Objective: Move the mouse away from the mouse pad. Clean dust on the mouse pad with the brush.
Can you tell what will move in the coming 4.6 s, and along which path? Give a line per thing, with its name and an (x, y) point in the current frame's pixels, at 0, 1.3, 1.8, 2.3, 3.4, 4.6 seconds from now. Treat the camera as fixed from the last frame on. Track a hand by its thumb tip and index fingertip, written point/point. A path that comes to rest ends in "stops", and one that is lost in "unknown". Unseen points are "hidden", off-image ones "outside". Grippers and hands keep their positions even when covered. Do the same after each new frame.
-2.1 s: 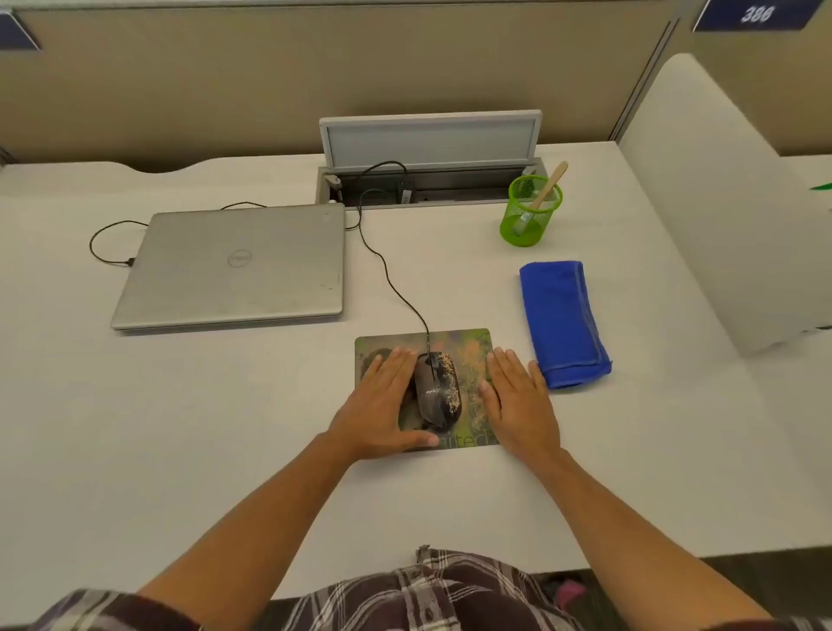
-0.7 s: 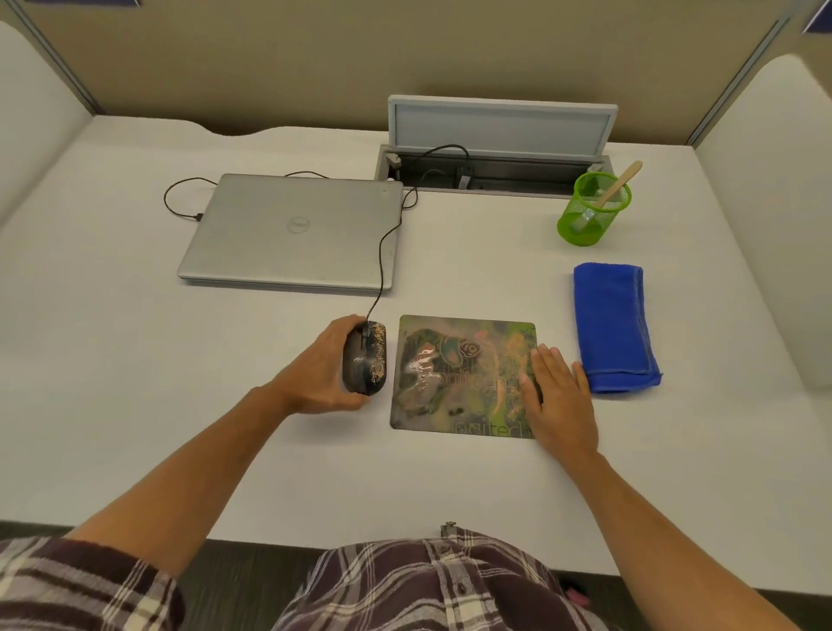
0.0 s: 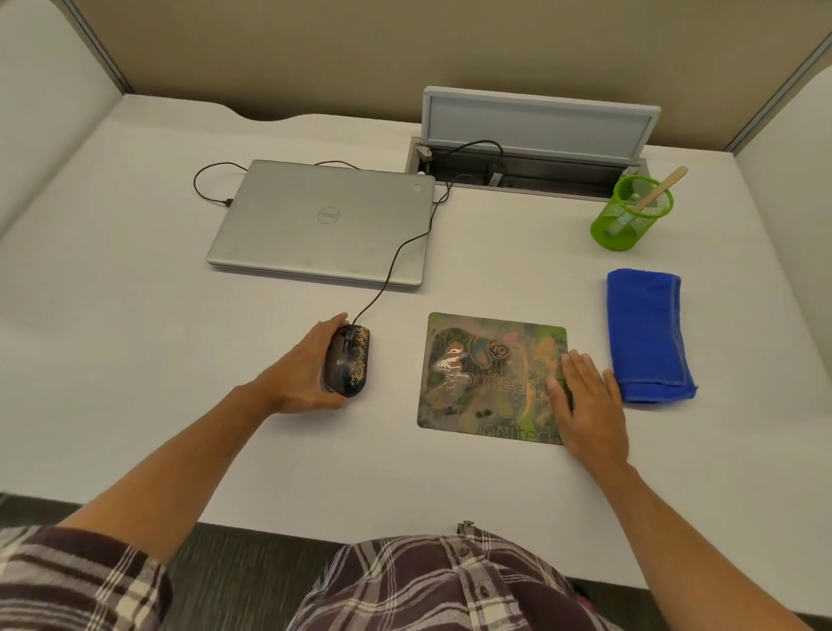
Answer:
small wooden-handled brush: (647, 199) (647, 199) (647, 199) (651, 197) (637, 243) (561, 327)
left hand: (351, 403)/(348, 316) (444, 346)/(441, 318) (435, 347)/(439, 320) stops
right hand: (555, 382)/(567, 353) (555, 381)/(566, 356) (613, 294)/(621, 286) (682, 174)/(689, 191) (670, 222)/(665, 227) (551, 322)/(545, 327)

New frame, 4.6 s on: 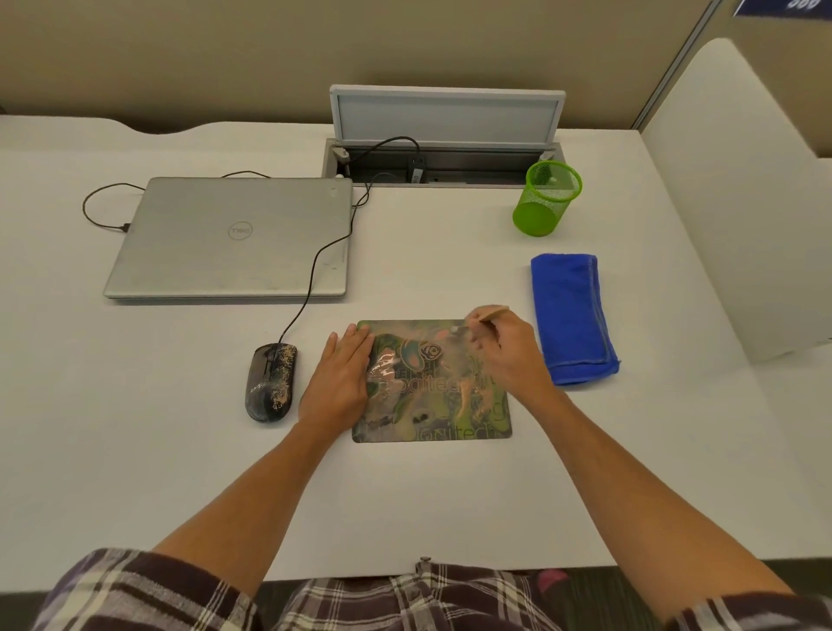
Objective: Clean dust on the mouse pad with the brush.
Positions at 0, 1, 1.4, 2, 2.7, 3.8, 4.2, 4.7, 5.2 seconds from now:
small wooden-handled brush: (485, 321) (479, 375) (509, 343) (507, 380) (494, 387) (507, 349) (521, 399) (517, 349) (528, 385)
right hand: (472, 318)/(468, 324) (474, 373)/(469, 377) (496, 346)/(491, 347) (501, 381)/(495, 386) (489, 389)/(485, 392) (500, 349)/(496, 350) (511, 402)/(506, 402) (511, 348)/(506, 349) (518, 385)/(513, 387)

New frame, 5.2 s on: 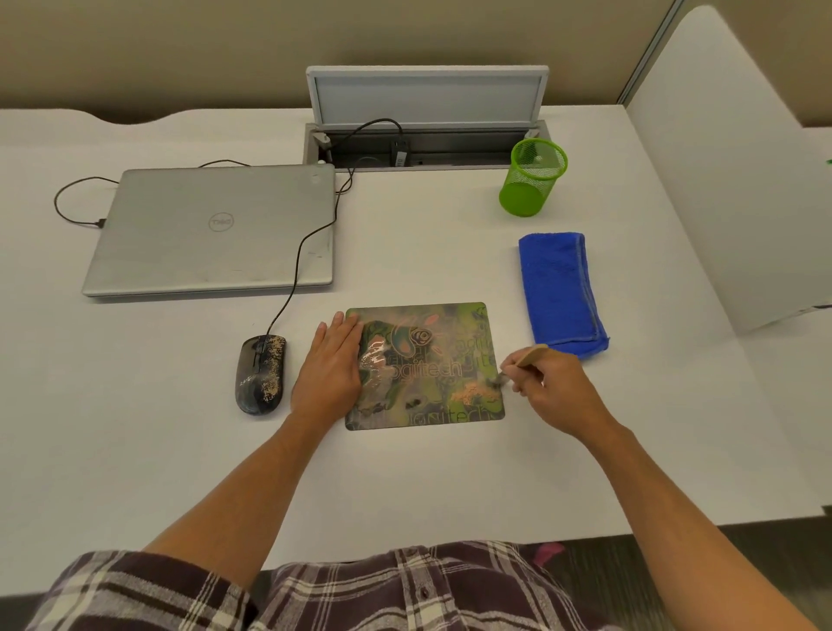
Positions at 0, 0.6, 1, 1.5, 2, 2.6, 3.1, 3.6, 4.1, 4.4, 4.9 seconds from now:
small wooden-handled brush: (519, 366) (504, 388) (474, 373) (497, 387) (503, 404) (493, 411) (470, 411) (521, 385) (530, 405) (511, 386) (545, 403)
left hand: (354, 348)/(356, 319) (351, 347)/(355, 319) (349, 342)/(352, 320) (385, 430)/(344, 373) stops
right hand: (509, 366)/(504, 368) (491, 394)/(492, 395) (462, 375)/(468, 379) (483, 386)/(485, 386) (493, 404)/(494, 407) (485, 413)/(485, 416) (461, 413)/(461, 416) (511, 382)/(509, 381) (520, 404)/(521, 407) (500, 386)/(498, 391) (535, 401)/(533, 402)

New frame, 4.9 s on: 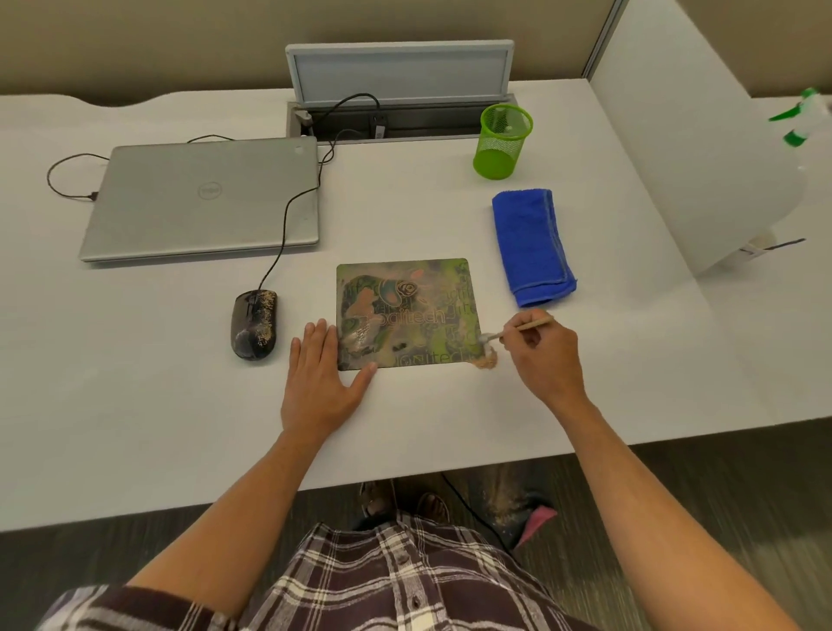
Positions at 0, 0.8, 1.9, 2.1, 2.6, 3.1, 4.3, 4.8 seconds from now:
small wooden-handled brush: (516, 329) (508, 268) (520, 342) (489, 345) (536, 363) (502, 353) (506, 325) (510, 356)
right hand: (507, 329)/(505, 330) (509, 257)/(500, 276) (518, 338)/(513, 344) (486, 341)/(481, 342) (535, 357)/(532, 361) (500, 347)/(499, 350) (505, 325)/(497, 320) (506, 361)/(499, 354)

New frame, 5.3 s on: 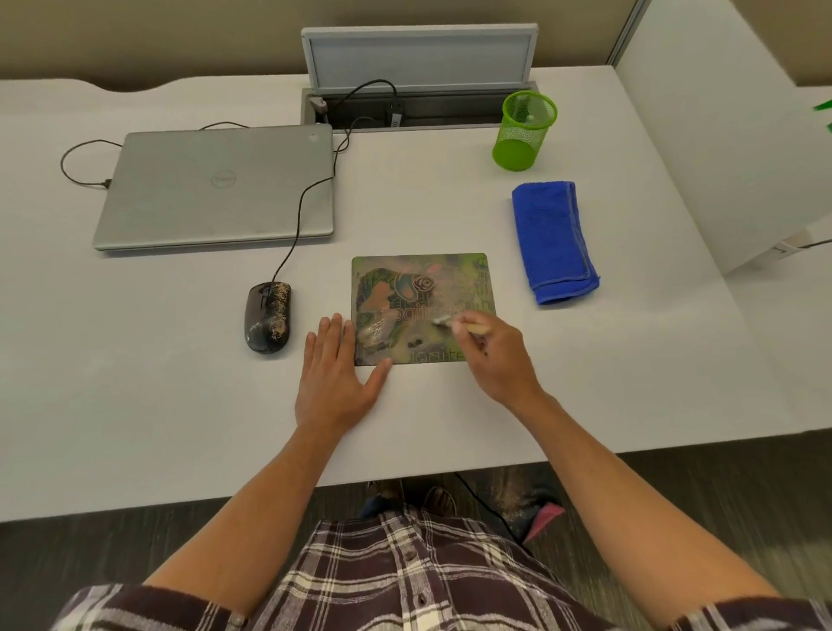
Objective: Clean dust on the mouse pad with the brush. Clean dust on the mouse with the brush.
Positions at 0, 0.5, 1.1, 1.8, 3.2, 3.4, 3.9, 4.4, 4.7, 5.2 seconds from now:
small wooden-handled brush: (462, 325) (477, 274) (479, 343) (496, 329) (513, 322) (523, 352) (495, 337) (500, 349) (536, 348) (462, 304)
right hand: (457, 322)/(451, 327) (475, 269)/(468, 282) (476, 337)/(470, 348) (483, 321)/(482, 337) (507, 317)/(499, 320) (517, 348)/(509, 353) (490, 335)/(481, 341) (493, 345)/(485, 350) (531, 343)/(523, 348) (461, 290)/(449, 321)

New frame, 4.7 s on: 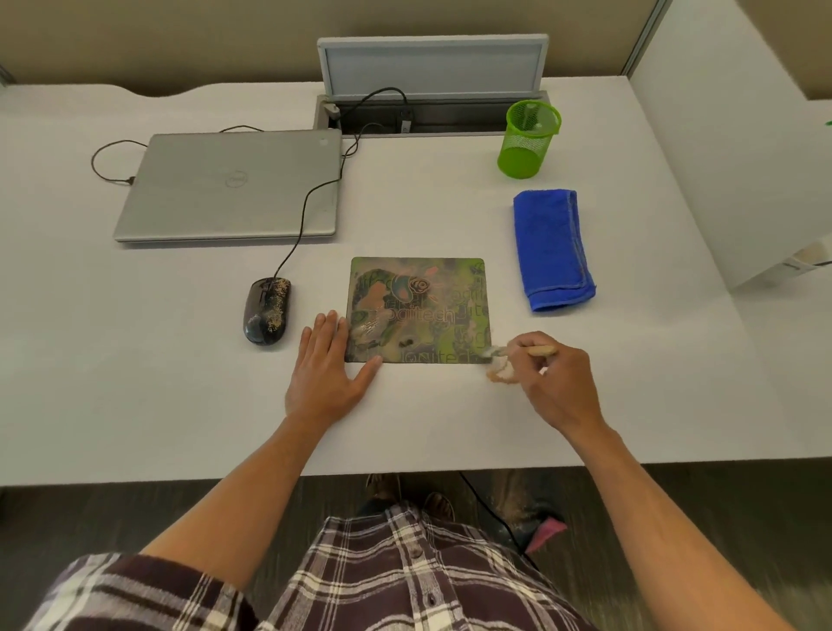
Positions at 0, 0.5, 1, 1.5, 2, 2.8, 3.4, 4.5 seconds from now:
small wooden-handled brush: (519, 351) (444, 305) (336, 270) (280, 256) (282, 276) (281, 269) (288, 271) (283, 262)
left hand: (376, 358)/(339, 317) (363, 365)/(336, 316) (261, 334)/(230, 268) (262, 345)/(244, 271) stops
right hand: (514, 347)/(505, 351) (443, 291)/(431, 321) (334, 257)/(330, 287) (274, 252)/(274, 263) (277, 271)/(276, 283) (278, 267)/(279, 276) (284, 271)/(281, 278) (282, 259)/(277, 269)

